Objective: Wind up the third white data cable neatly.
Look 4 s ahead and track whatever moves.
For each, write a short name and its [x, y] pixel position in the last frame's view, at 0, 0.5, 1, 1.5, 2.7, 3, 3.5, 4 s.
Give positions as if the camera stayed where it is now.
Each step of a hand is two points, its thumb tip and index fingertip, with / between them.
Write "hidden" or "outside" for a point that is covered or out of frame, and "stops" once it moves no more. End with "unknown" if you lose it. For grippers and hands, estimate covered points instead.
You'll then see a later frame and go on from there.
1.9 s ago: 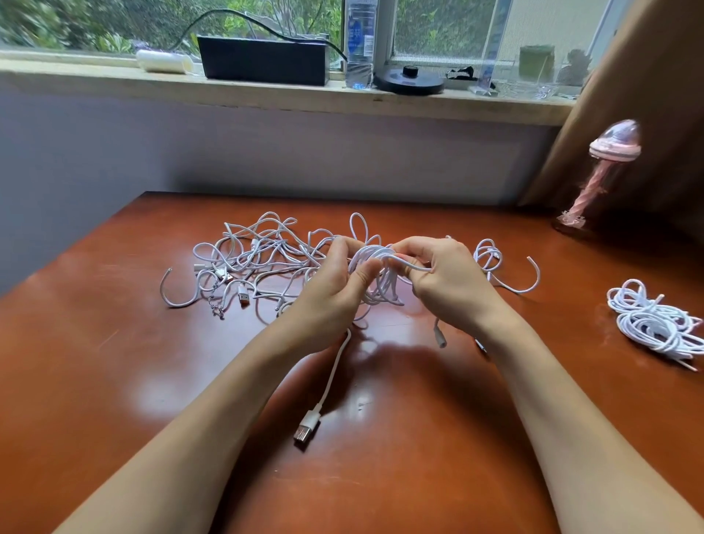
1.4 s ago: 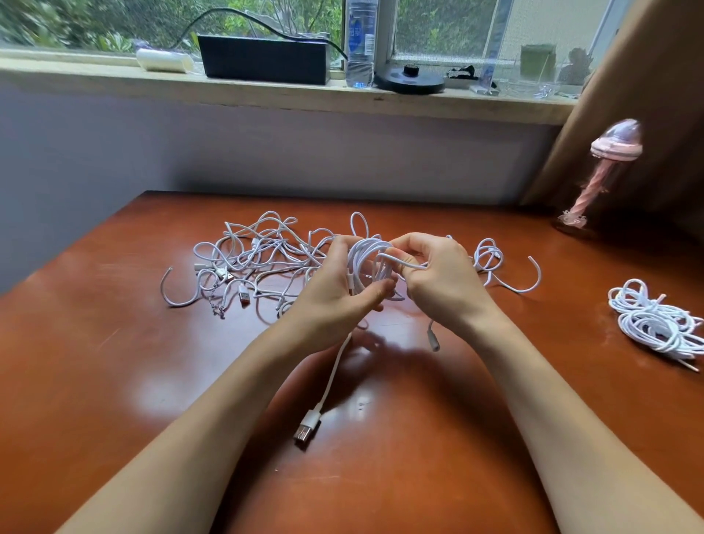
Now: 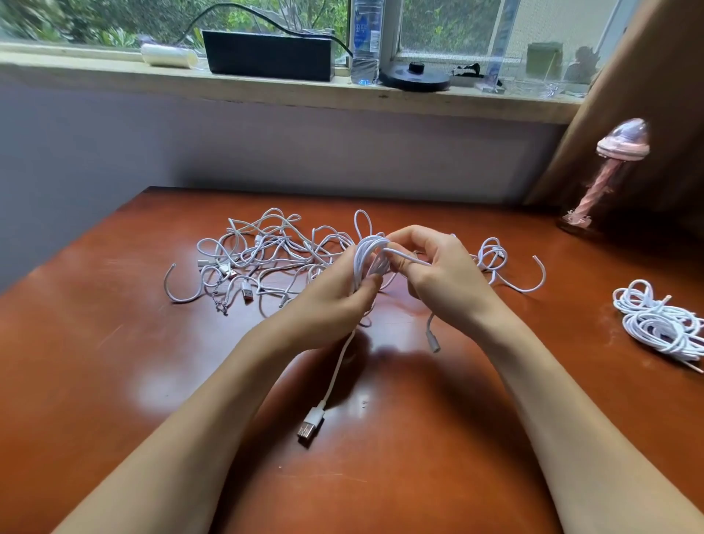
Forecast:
coiled white data cable: [373, 258] [381, 274] [381, 256] [384, 256] [403, 303] [404, 285] [371, 246] [354, 245]
left hand: [376, 274]/[398, 260] [394, 289]/[401, 295] [388, 267]/[387, 263] [390, 276]/[389, 255] [391, 299]/[393, 306] [389, 283]/[399, 288] [358, 244]/[367, 248] [336, 239]/[347, 229]
right hand: [387, 253]/[381, 255] [382, 268]/[380, 269] [396, 240]/[385, 249] [392, 238]/[385, 246] [404, 249]/[409, 246] [406, 242]/[411, 254] [387, 259]/[380, 271] [372, 298]/[351, 287]

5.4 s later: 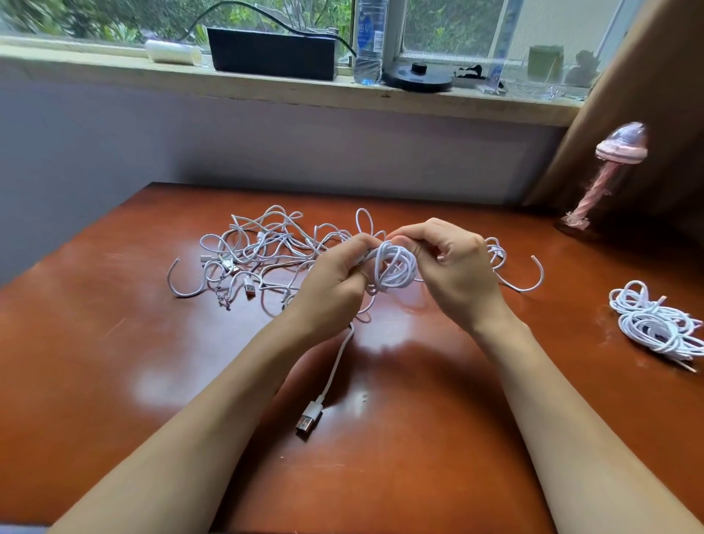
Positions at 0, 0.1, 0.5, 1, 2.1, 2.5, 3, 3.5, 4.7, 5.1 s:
coiled white data cable: [391, 265] [388, 256] [372, 239] [356, 235] [350, 233] [359, 240] [365, 246] [363, 242] [370, 251] [371, 248]
left hand: [373, 267]/[392, 263] [377, 255]/[387, 257] [363, 235]/[348, 223] [348, 244]/[359, 235] [351, 257]/[370, 245] [362, 263]/[378, 250] [365, 275]/[379, 261] [358, 271]/[378, 258] [355, 271]/[365, 266] [355, 244]/[361, 237]
right hand: [401, 239]/[394, 237] [397, 245]/[388, 237] [379, 248]/[374, 257] [369, 258]/[365, 254] [364, 256]/[372, 252] [372, 254]/[367, 235] [375, 262]/[375, 248] [379, 255]/[408, 251] [393, 256]/[401, 248] [376, 260]/[384, 214]

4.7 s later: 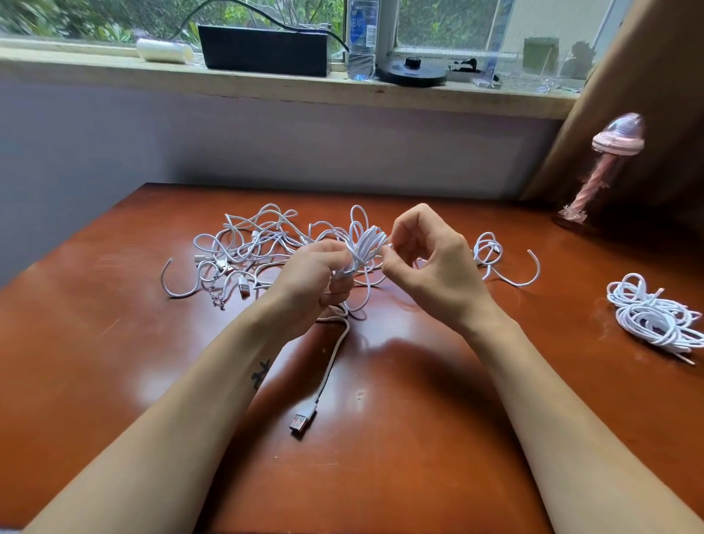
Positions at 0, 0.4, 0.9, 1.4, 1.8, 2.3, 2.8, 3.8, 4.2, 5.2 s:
coiled white data cable: [363, 248] [365, 245] [374, 246] [371, 246] [367, 245] [359, 244] [357, 243] [369, 247] [411, 256] [638, 340]
left hand: [349, 268]/[358, 263] [349, 241]/[354, 234] [365, 247]/[366, 216] [378, 259]/[365, 225] [377, 256]/[356, 236] [361, 256]/[349, 236] [354, 254]/[346, 241] [370, 263]/[366, 233] [411, 275]/[408, 237] [662, 367]/[657, 335]
right hand: [386, 252]/[395, 244] [369, 257]/[377, 211] [367, 257]/[373, 231] [369, 252]/[374, 227] [370, 250]/[374, 205] [374, 255]/[378, 206] [375, 262]/[375, 209] [377, 259]/[380, 232] [430, 276]/[431, 240] [701, 378]/outside

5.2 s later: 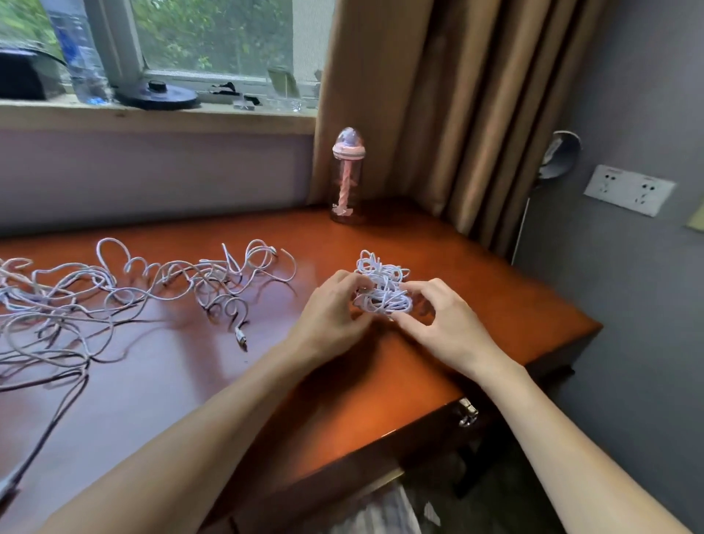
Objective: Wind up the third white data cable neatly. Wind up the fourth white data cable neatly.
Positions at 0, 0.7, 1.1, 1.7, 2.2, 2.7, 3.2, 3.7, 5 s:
loose white USB data cable: [77, 352] [77, 352] [77, 352] [77, 352] [184, 290] [177, 280] [188, 273] [138, 258] [50, 244]
left hand: [374, 316]/[371, 292] [342, 323]/[342, 286] [236, 322]/[240, 289] [125, 346]/[135, 315] [152, 343]/[158, 313] [198, 280]/[204, 246] [183, 240]/[188, 241] [116, 222]/[112, 226] [43, 125]/[60, 170]
right hand: [393, 316]/[397, 288] [372, 305]/[374, 274] [281, 306]/[281, 275] [180, 328]/[176, 310] [243, 308]/[223, 307] [236, 271]/[214, 273] [251, 256]/[236, 256] [177, 221]/[176, 229] [58, 266]/[81, 271]

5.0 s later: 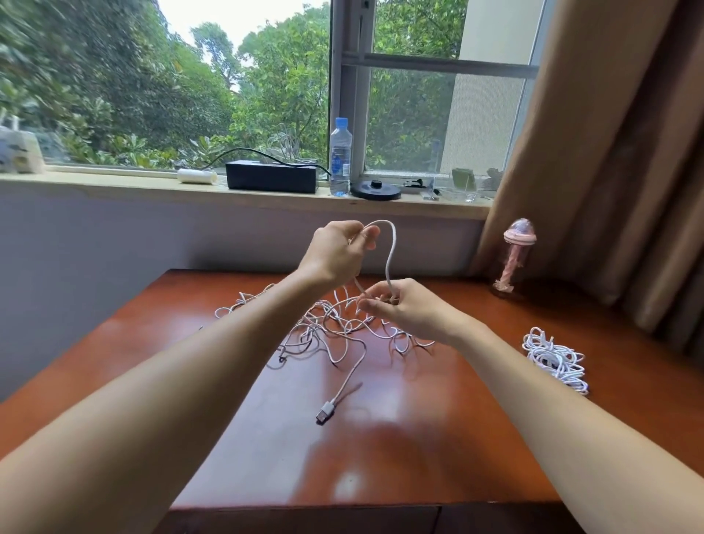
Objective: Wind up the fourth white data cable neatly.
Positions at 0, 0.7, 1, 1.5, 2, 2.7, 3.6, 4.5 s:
loose white USB data cable: [363, 288] [360, 317] [352, 327] [349, 327] [345, 310] [347, 283] [330, 292] [333, 302]
left hand: [375, 225]/[370, 248] [349, 357]/[326, 341] [356, 381]/[339, 377] [343, 355]/[338, 357] [334, 298]/[334, 314] [349, 262]/[365, 255] [318, 261]/[329, 251] [342, 292]/[343, 262]
right hand: [359, 301]/[362, 306] [378, 284]/[375, 302] [374, 290]/[369, 306] [367, 290]/[363, 299] [370, 295]/[365, 285] [360, 298]/[350, 285] [355, 303]/[347, 302] [350, 319]/[350, 317]

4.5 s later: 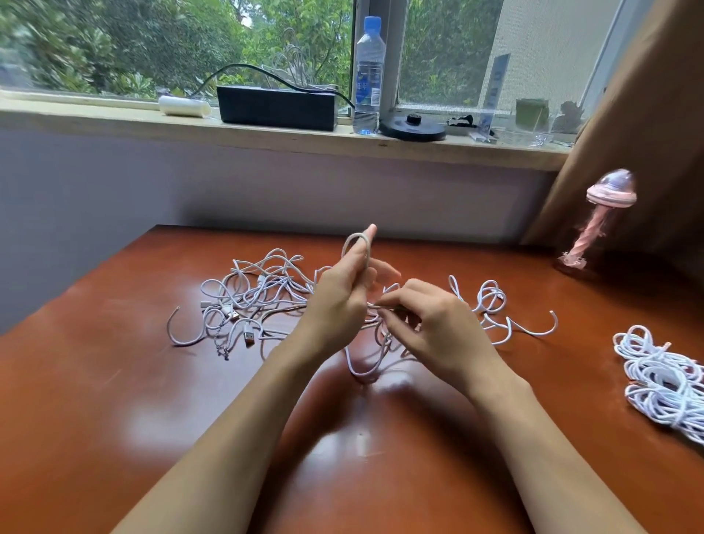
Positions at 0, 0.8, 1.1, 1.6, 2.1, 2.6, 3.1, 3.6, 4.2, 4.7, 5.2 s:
loose white USB data cable: [372, 322] [392, 322] [398, 317] [385, 307] [381, 303] [380, 300] [380, 298] [385, 305] [393, 291] [377, 290] [359, 274]
left hand: [369, 270]/[372, 226] [389, 296]/[382, 316] [387, 288]/[382, 309] [367, 250]/[399, 241] [337, 232]/[359, 214] [346, 233]/[357, 210] [374, 263]/[381, 233] [384, 289]/[376, 307] [389, 270]/[410, 280] [367, 250]/[393, 239] [323, 237]/[351, 236]
right hand: [381, 309]/[380, 305] [400, 287]/[412, 281] [423, 271]/[418, 269] [403, 292]/[388, 287] [408, 286]/[396, 278] [404, 283]/[393, 278] [397, 289]/[385, 275] [398, 287]/[402, 281] [417, 276]/[402, 261] [392, 297]/[382, 299] [387, 304]/[373, 310]

